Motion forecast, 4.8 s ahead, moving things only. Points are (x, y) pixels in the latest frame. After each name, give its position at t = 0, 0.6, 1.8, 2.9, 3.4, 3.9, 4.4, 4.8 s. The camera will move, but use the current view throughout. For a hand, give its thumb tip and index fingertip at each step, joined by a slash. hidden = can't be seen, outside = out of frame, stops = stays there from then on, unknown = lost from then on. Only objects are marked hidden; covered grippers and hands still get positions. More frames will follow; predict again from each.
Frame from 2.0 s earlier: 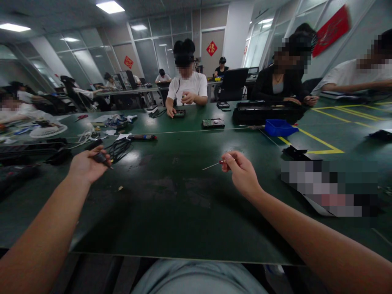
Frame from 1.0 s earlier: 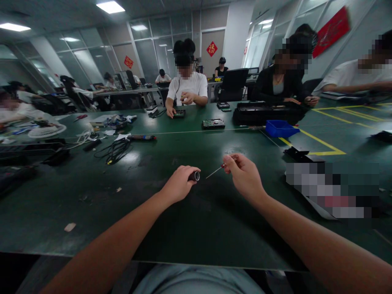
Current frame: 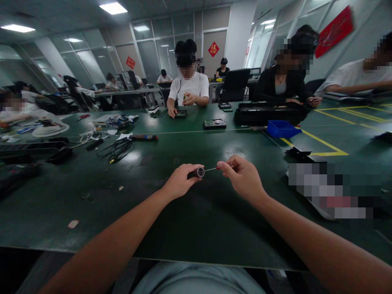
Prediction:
right hand: (218, 163)/(224, 171) (219, 164)/(213, 170) (221, 162)/(216, 165) (227, 155)/(225, 161) (229, 154)/(225, 158) (223, 162)/(219, 164) (219, 165)/(217, 167) (222, 162)/(220, 164)

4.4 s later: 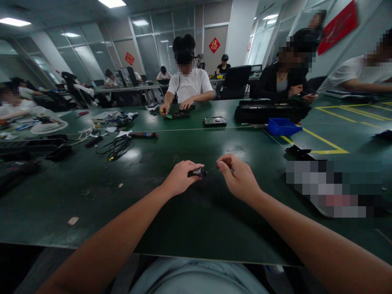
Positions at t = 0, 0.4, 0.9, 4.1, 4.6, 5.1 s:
black cylindrical part with silver rim: (198, 172) (194, 164) (194, 173) hidden hidden hidden
left hand: (200, 178)/(204, 166) (199, 170)/(200, 160) (201, 175)/(202, 170) unknown

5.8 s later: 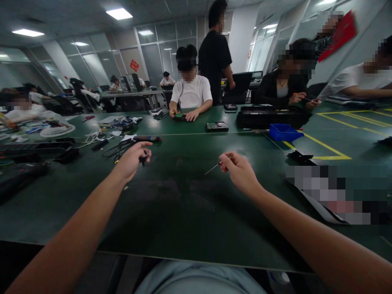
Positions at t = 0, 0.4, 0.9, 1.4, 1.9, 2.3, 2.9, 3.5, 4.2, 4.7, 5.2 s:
black cylindrical part with silver rim: (143, 158) (199, 173) stops
left hand: (147, 156)/(152, 145) (199, 181)/(204, 168) (201, 177)/(205, 168) stops
right hand: (221, 155)/(219, 161) (225, 161)/(224, 167) (225, 164)/(223, 163) (226, 162)/(224, 161) (221, 165)/(223, 168) (221, 169)/(218, 167) (223, 167)/(217, 163) (224, 165)/(217, 166) (230, 155)/(226, 162) (227, 157)/(223, 161) (221, 164)/(220, 164)

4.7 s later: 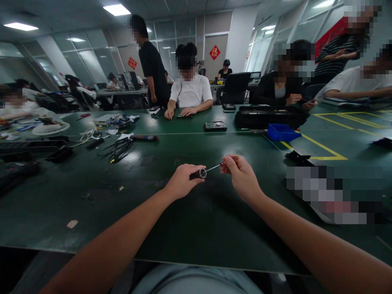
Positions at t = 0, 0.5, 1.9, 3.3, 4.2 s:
small red-handled screwdriver: (221, 164) (219, 167) (219, 168) (228, 159) (230, 158)
left hand: (203, 179)/(207, 168) (202, 179)/(205, 168) (202, 179)/(206, 169) (207, 182)/(204, 173) (218, 193)/(217, 188)
right hand: (226, 157)/(222, 161) (220, 164)/(219, 164) (224, 160)/(219, 164) (238, 152)/(232, 154) (240, 152)/(235, 154)

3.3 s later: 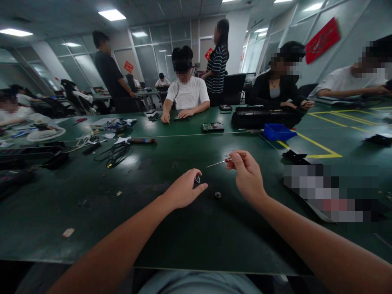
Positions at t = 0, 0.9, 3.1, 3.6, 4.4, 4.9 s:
black cylindrical part with silver rim: hidden hidden hidden hidden (106, 168) (185, 171)
left hand: (205, 184)/(202, 175) (217, 195)/(216, 190) unknown
right hand: (234, 154)/(229, 156) (237, 154)/(231, 156) (227, 157)/(224, 161) stops

